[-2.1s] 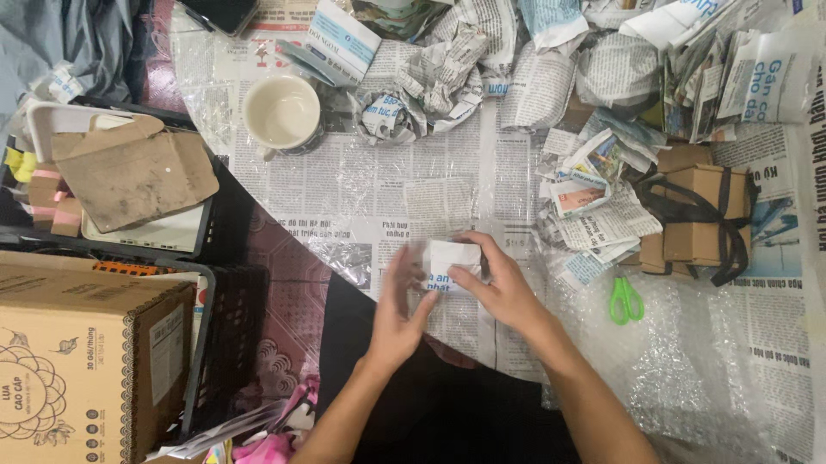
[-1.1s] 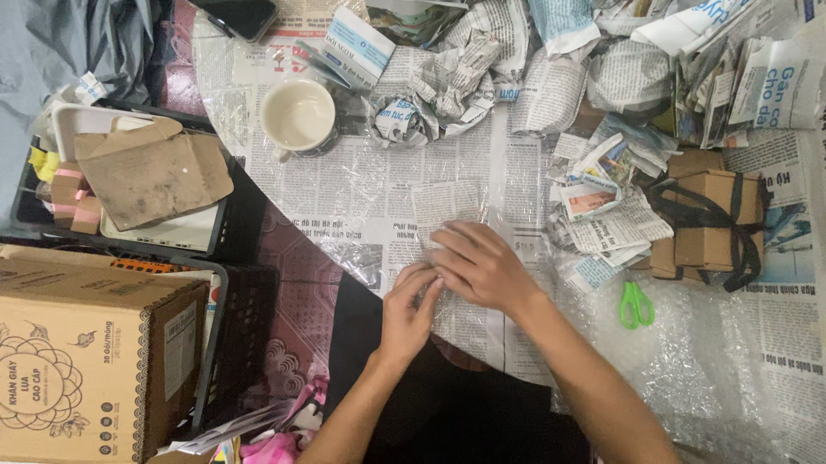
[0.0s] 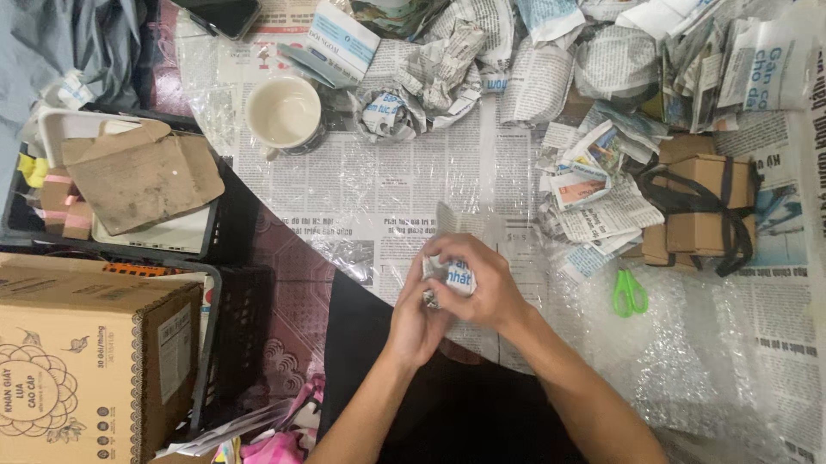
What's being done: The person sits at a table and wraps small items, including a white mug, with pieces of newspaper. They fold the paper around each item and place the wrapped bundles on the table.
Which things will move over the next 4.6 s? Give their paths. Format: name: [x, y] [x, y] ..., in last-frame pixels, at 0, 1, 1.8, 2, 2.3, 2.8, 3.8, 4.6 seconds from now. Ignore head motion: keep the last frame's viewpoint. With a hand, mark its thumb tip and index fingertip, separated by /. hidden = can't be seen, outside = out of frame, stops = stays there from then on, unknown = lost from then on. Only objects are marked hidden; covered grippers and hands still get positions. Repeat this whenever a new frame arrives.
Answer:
small cup wrapped in newspaper: [448, 277] [449, 308] [437, 290] [433, 299] [450, 320] [426, 311] [452, 300] [421, 304]
newspaper piece with orange picture: [585, 174] [585, 174] [591, 185] [571, 220] [516, 268] [493, 257] [504, 210] [483, 225]
left hand: [433, 281]/[436, 249] [465, 307]/[457, 278] [455, 291]/[451, 260] [438, 299]/[447, 263] [441, 322]/[477, 274] [432, 314]/[445, 255] [462, 344]/[470, 253] [417, 301]/[430, 246]
right hand: [437, 284]/[442, 262] [468, 280]/[464, 292] [604, 176]/[612, 159] [584, 201]/[593, 185] [524, 243]/[540, 216] [536, 244]/[537, 232] [538, 216]/[534, 199] [497, 264]/[495, 230]

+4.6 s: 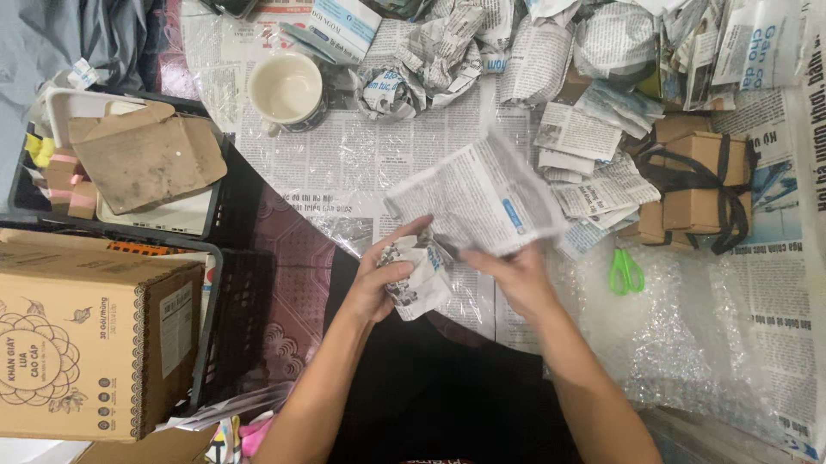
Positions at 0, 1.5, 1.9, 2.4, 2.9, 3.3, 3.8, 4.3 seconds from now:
small cup wrapped in newspaper: [416, 273] [421, 235] [463, 259] [455, 251] [467, 237] [468, 233] [460, 239] [459, 237]
newspaper piece with orange picture: [478, 200] [478, 218] [473, 195] [476, 189] [472, 193] stops
left hand: [411, 267]/[425, 219] [433, 230]/[422, 194] [480, 282]/[482, 226] [462, 292]/[451, 203] [436, 290]/[434, 205] [426, 277]/[432, 262] [429, 270]/[440, 255] [431, 266]/[451, 249]
right hand: [490, 236]/[489, 206] [474, 246]/[483, 229] [487, 240]/[501, 216] [437, 284]/[454, 212] [464, 241]/[469, 205] [458, 238]/[468, 198] [442, 286]/[454, 209] [452, 262]/[456, 210]

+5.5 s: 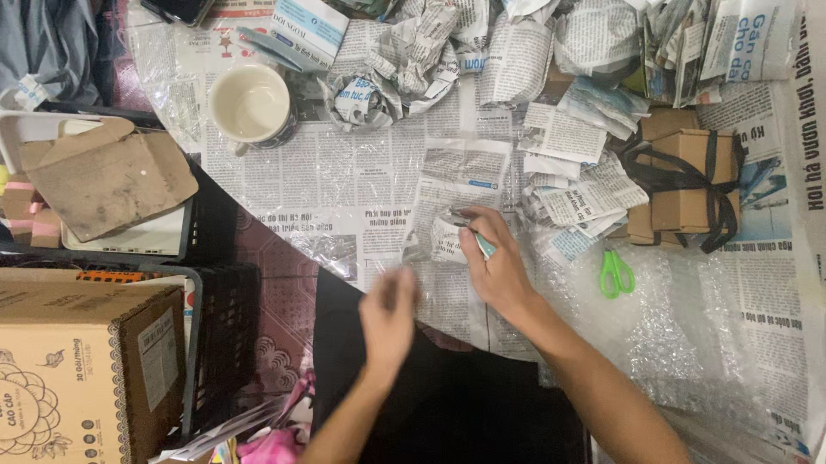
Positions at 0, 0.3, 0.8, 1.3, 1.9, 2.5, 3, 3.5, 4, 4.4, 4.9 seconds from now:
small cup wrapped in newspaper: [456, 238] [457, 247] [450, 273] [444, 292] [449, 296] [440, 301] [450, 306] [456, 300] [455, 276] [459, 271] [460, 281]
newspaper piece with orange picture: [460, 204] [459, 210] [451, 236] [446, 273] [447, 281] [439, 299] [450, 306] [456, 300] [458, 276] [459, 271] [460, 281]
left hand: [414, 271]/[417, 272] [429, 261]/[424, 237] [424, 269]/[422, 244] [429, 273]/[439, 257] [423, 277]/[441, 258] [426, 279]/[433, 281] [414, 279]/[450, 286] [448, 262]/[455, 287] [453, 250]/[449, 251] [472, 248]/[454, 259] [481, 293]/[456, 278]
right hand: [465, 233]/[468, 241] [469, 238]/[472, 250] [466, 268]/[462, 277] [454, 268]/[459, 250] [440, 309]/[471, 294] [447, 304]/[456, 275] [460, 287]/[459, 287] [458, 270]/[462, 294] [472, 247]/[460, 269] [486, 241]/[469, 255] [485, 232]/[467, 221]

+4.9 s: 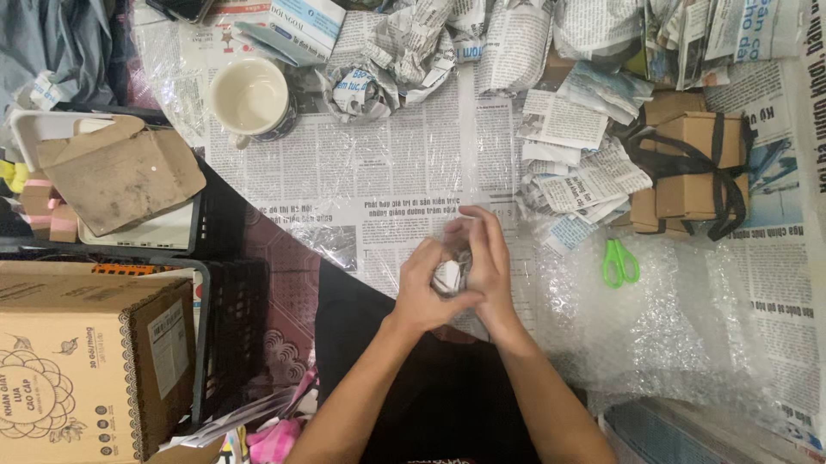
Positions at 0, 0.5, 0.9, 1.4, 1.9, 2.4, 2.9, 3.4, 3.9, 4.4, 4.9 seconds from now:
small cup wrapped in newspaper: [453, 271] [449, 272] [448, 313] [454, 332] [455, 346] [451, 324] [443, 269] [437, 280] [437, 291] [444, 293] [394, 284]
newspaper piece with orange picture: [453, 271] [449, 272] [448, 313] [454, 332] [455, 349] [451, 324] [443, 269] [437, 280] [437, 291] [444, 293] [394, 284]
newspaper piece with blue band: [605, 92] [605, 92] [605, 92] [605, 92] [605, 92] [605, 92] [605, 92] [600, 93] [589, 159] [542, 211] [486, 226]
left hand: [473, 282]/[449, 268] [415, 249]/[419, 273] [449, 293]/[437, 307] [461, 331]/[450, 332] [452, 318]/[449, 331] [432, 287]/[444, 274] [441, 259]/[449, 241] [438, 277]/[435, 244] [436, 295]/[434, 245] [439, 291]/[433, 243] [401, 298]/[377, 239]
right hand: [478, 221]/[460, 212] [458, 302]/[464, 274] [460, 287]/[449, 274] [469, 305]/[468, 318] [460, 326]/[469, 341] [455, 303]/[463, 320] [475, 252]/[481, 256] [634, 117]/[640, 104] [612, 189]/[642, 154] [540, 223]/[557, 221] [513, 248]/[507, 241]

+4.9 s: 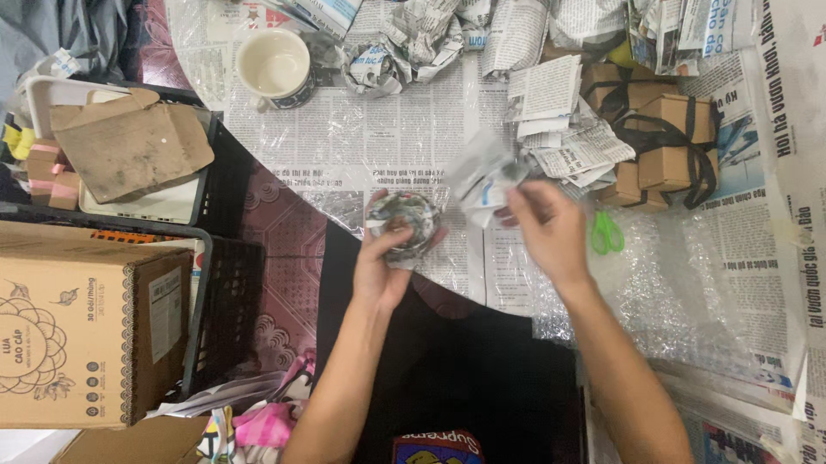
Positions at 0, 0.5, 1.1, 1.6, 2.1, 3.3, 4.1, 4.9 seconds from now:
small cup wrapped in newspaper: [404, 226] [410, 236] [425, 222] [444, 213] [455, 216] [476, 227] [481, 237] [473, 248]
newspaper piece with orange picture: [404, 226] [410, 236] [425, 222] [444, 213] [455, 216] [476, 227] [484, 233] [481, 245]
newspaper piece with blue band: [488, 180] [473, 213] [475, 205] [491, 219] [493, 213] [495, 223] [474, 257] [447, 254]
left hand: [411, 234]/[391, 188] [415, 246]/[400, 197] [452, 230]/[420, 194] [473, 227]/[455, 194] [465, 246]/[471, 205] [474, 254]/[489, 217] [479, 291]/[487, 210] [472, 276]/[469, 252]
right hand: [511, 197]/[506, 194] [481, 246]/[469, 217] [504, 227]/[497, 214] [505, 244]/[501, 228] [511, 243]/[526, 212] [502, 250]/[507, 208] [499, 245]/[494, 205] [492, 260]/[489, 221]

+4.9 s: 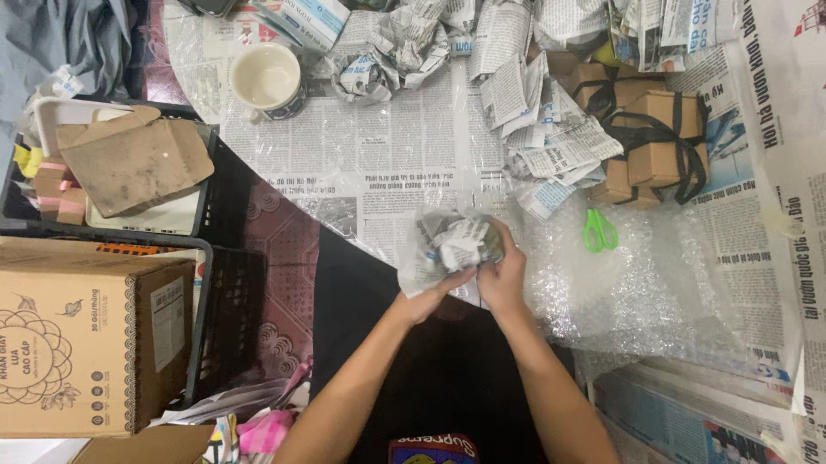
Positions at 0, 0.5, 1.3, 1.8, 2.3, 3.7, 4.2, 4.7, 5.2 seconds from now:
small cup wrapped in newspaper: [467, 244] [458, 250] [458, 249] [444, 249] [460, 239] [464, 243] [457, 235] [450, 231] [461, 216]
newspaper piece with blue band: [441, 250] [443, 250] [450, 248] [440, 249] [460, 239] [464, 237] [457, 232] [448, 231] [461, 216]
left hand: [467, 271]/[464, 248] [451, 259]/[447, 223] [442, 266]/[455, 219] [439, 246]/[444, 207] [454, 236]/[462, 206] [450, 241]/[468, 202] [439, 230]/[464, 195] [440, 219]/[453, 202] [442, 191]/[460, 182]
right hand: [486, 255]/[482, 216] [477, 269]/[475, 224] [476, 258]/[470, 223] [462, 252]/[440, 228] [469, 238]/[457, 214] [476, 240]/[463, 215] [464, 245]/[461, 200] [467, 231]/[463, 195] [470, 208]/[471, 190]

